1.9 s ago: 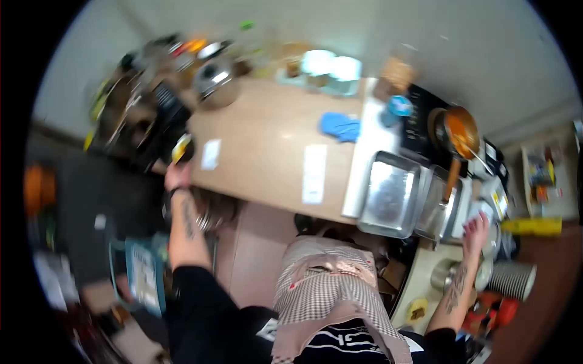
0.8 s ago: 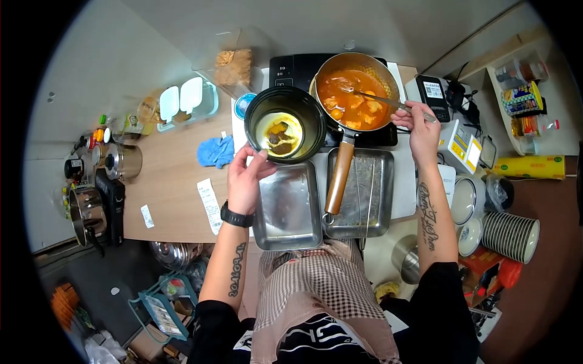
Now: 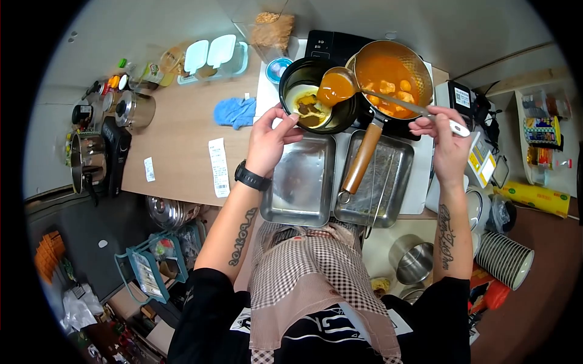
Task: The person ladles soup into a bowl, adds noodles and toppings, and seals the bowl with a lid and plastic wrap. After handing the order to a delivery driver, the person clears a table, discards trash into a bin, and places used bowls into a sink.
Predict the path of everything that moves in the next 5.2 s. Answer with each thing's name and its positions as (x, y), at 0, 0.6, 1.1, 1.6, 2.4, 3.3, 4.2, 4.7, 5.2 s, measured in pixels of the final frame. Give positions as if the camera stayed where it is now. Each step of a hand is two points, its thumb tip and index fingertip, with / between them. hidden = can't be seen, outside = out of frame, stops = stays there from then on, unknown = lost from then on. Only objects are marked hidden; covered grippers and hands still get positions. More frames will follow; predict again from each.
metal ladle with white handle tip: (392, 100) (426, 86) (419, 91) (369, 108) (413, 93) (422, 91) (399, 103) (425, 92) (417, 99)
right hand: (441, 114)/(428, 109) (447, 119)/(442, 112) (463, 109)/(453, 105) (420, 137)/(410, 128) (454, 109)/(444, 104) (448, 132)/(442, 122) (457, 126)/(444, 121) (444, 126)/(440, 117) (469, 117)/(457, 114)

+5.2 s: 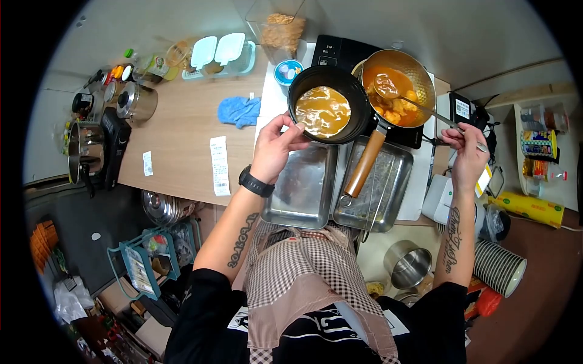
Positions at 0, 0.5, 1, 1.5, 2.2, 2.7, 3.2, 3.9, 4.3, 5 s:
black plastic bowl: (329, 105) (329, 105) (296, 115) (219, 154) (167, 155) (159, 151) (157, 153) (180, 143) (204, 150) (226, 146)
metal ladle with white handle tip: (421, 108) (377, 117) (413, 105) (402, 109) stops
metal tongs: (373, 204) (373, 204) (373, 204) (342, 204) (143, 166) (138, 168) (136, 173) (156, 171) (165, 171) (186, 193)
left hand: (300, 123)/(296, 129) (301, 122)/(296, 128) (264, 142)/(260, 146) (201, 181)/(200, 185) (164, 176)/(163, 181) (156, 170)/(156, 177) (155, 170)/(154, 176) (174, 159)/(172, 163) (191, 162)/(191, 164) (210, 156)/(208, 161)
right hand: (469, 128)/(458, 125) (418, 157)/(412, 148) (438, 136)/(436, 127) (364, 231)/(373, 220) (179, 165)/(184, 159) (170, 162)/(173, 156) (167, 166)/(171, 160) (200, 171)/(205, 161) (223, 186)/(228, 176) (257, 203)/(264, 197)

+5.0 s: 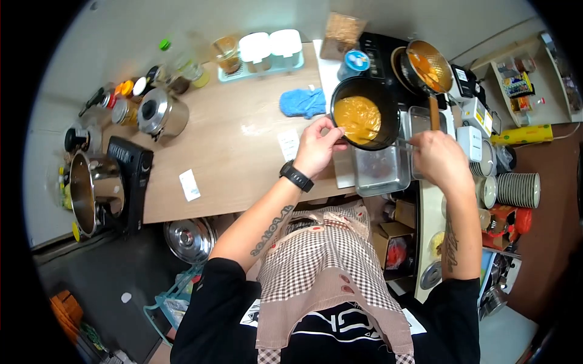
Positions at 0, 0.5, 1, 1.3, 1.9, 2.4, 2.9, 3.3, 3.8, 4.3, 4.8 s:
black plastic bowl: (364, 113) (406, 89) (407, 87) (409, 86) (411, 87) (413, 85) (412, 84) (411, 82) (412, 81) (409, 81) (405, 83)
metal tongs: (390, 139) (464, 79) (451, 76) (443, 78) (445, 95) (453, 78) (460, 79) (463, 76) (451, 87) (454, 78) (456, 76)
left hand: (342, 127)/(339, 132) (388, 105)/(386, 109) (393, 107)/(393, 109) (396, 105)/(396, 107) (398, 104)/(396, 106) (399, 103)/(398, 105) (399, 101)/(398, 105) (398, 100)/(398, 103) (399, 98)/(398, 102) (396, 98)/(395, 102) (390, 102)/(390, 105)
right hand: (420, 146)/(417, 143) (486, 98)/(483, 93) (469, 89)/(464, 87) (461, 92)/(456, 90) (469, 105)/(463, 102) (475, 89)/(473, 90) (485, 91)/(481, 88) (483, 88)/(479, 83) (477, 92)/(473, 87) (480, 84)/(474, 81) (481, 98)/(479, 88)

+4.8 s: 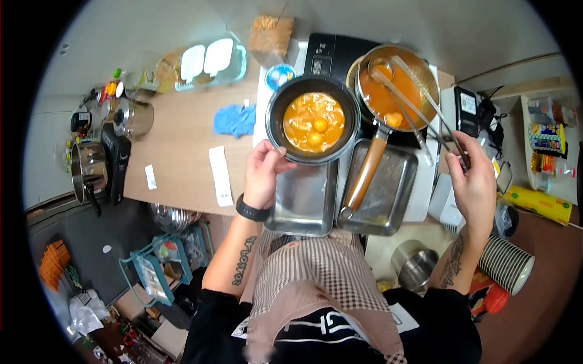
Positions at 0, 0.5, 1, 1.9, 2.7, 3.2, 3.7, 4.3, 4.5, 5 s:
black plastic bowl: (312, 119) (225, 156) (177, 163) (168, 156) stops
metal tongs: (422, 111) (391, 207) (386, 205) (386, 205) (386, 205) (386, 205) (386, 205) hidden hidden hidden
clear tray of yellow noodles: (384, 287) (384, 287) (384, 287) (379, 288) (171, 207) (154, 160) (152, 156) (155, 156) stops
left hand: (279, 147)/(277, 152) (206, 189)/(206, 190) (170, 187)/(175, 183) (285, 285)/(287, 283) (157, 209)/(159, 202) (147, 170)/(147, 165) (148, 168)/(145, 165) (153, 172)/(149, 162) (159, 179)/(154, 171) (163, 179)/(162, 178)
right hand: (451, 160)/(455, 141) (383, 236)/(393, 233) (322, 282)/(329, 278) (372, 294)/(378, 291) (189, 211)/(192, 195) (169, 155)/(172, 144) (168, 152)/(168, 139) (172, 151)/(178, 145) (239, 114)/(263, 102) (262, 90)/(295, 76)

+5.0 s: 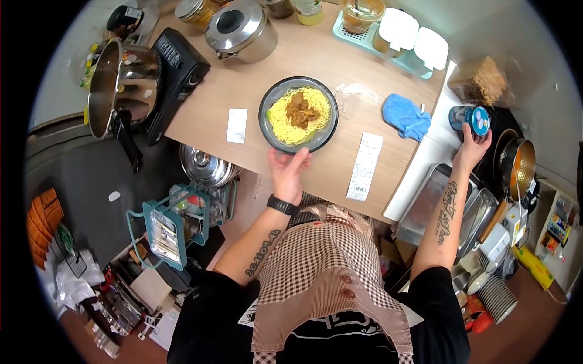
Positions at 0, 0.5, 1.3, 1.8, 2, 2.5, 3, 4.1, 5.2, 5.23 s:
blue can: (469, 119) (448, 125) (298, 89) (271, 117) (258, 110) (335, 116) (467, 134) stops
clear container of fried shallots: (480, 81) (480, 81) (480, 81) (480, 81) (480, 81) (480, 81) (480, 81) (348, 121) (474, 91) (484, 88)
left hand: (302, 150)/(282, 142) (297, 146)/(275, 140) (261, 186)/(259, 177) (255, 185)/(256, 180) (252, 185)/(254, 180) (256, 186)/(258, 182) (273, 191)/(274, 186) (260, 211)/(259, 207) (264, 205)/(263, 201) (266, 205)/(264, 202)
right hand: (466, 123)/(487, 128) (441, 131)/(471, 123) (292, 109)/(253, 101) (262, 137)/(224, 129) (258, 130)/(207, 124) (315, 146)/(336, 87) (465, 139)/(490, 133) (356, 152)/(350, 82) (495, 129)/(521, 82) (500, 123)/(525, 82)

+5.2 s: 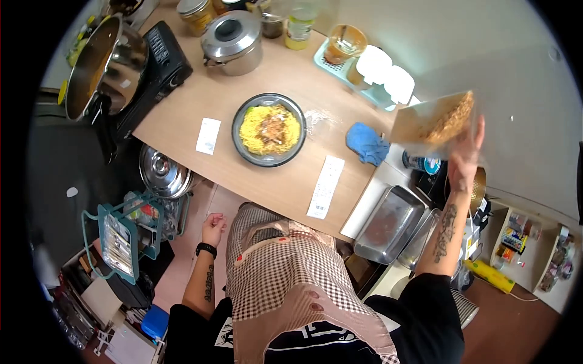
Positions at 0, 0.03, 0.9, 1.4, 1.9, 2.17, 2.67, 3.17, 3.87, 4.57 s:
clear container of fried shallots: (434, 123) (442, 121) (446, 124) stops
red plastic lid: hidden hidden hidden outside outside outside outside outside (290, 240) (270, 131)
left hand: (224, 219)/(223, 216) (226, 220)/(225, 216) (91, 230)/(84, 223) (228, 312)/(234, 306) (286, 349)/(285, 347) (304, 363)/(305, 360) (303, 363)/(307, 360) outside (252, 251)/(258, 239) (232, 131)/(234, 129)
right hand: (449, 153)/(477, 116) (455, 149)/(480, 116) (312, 258)/(309, 248) outside unknown

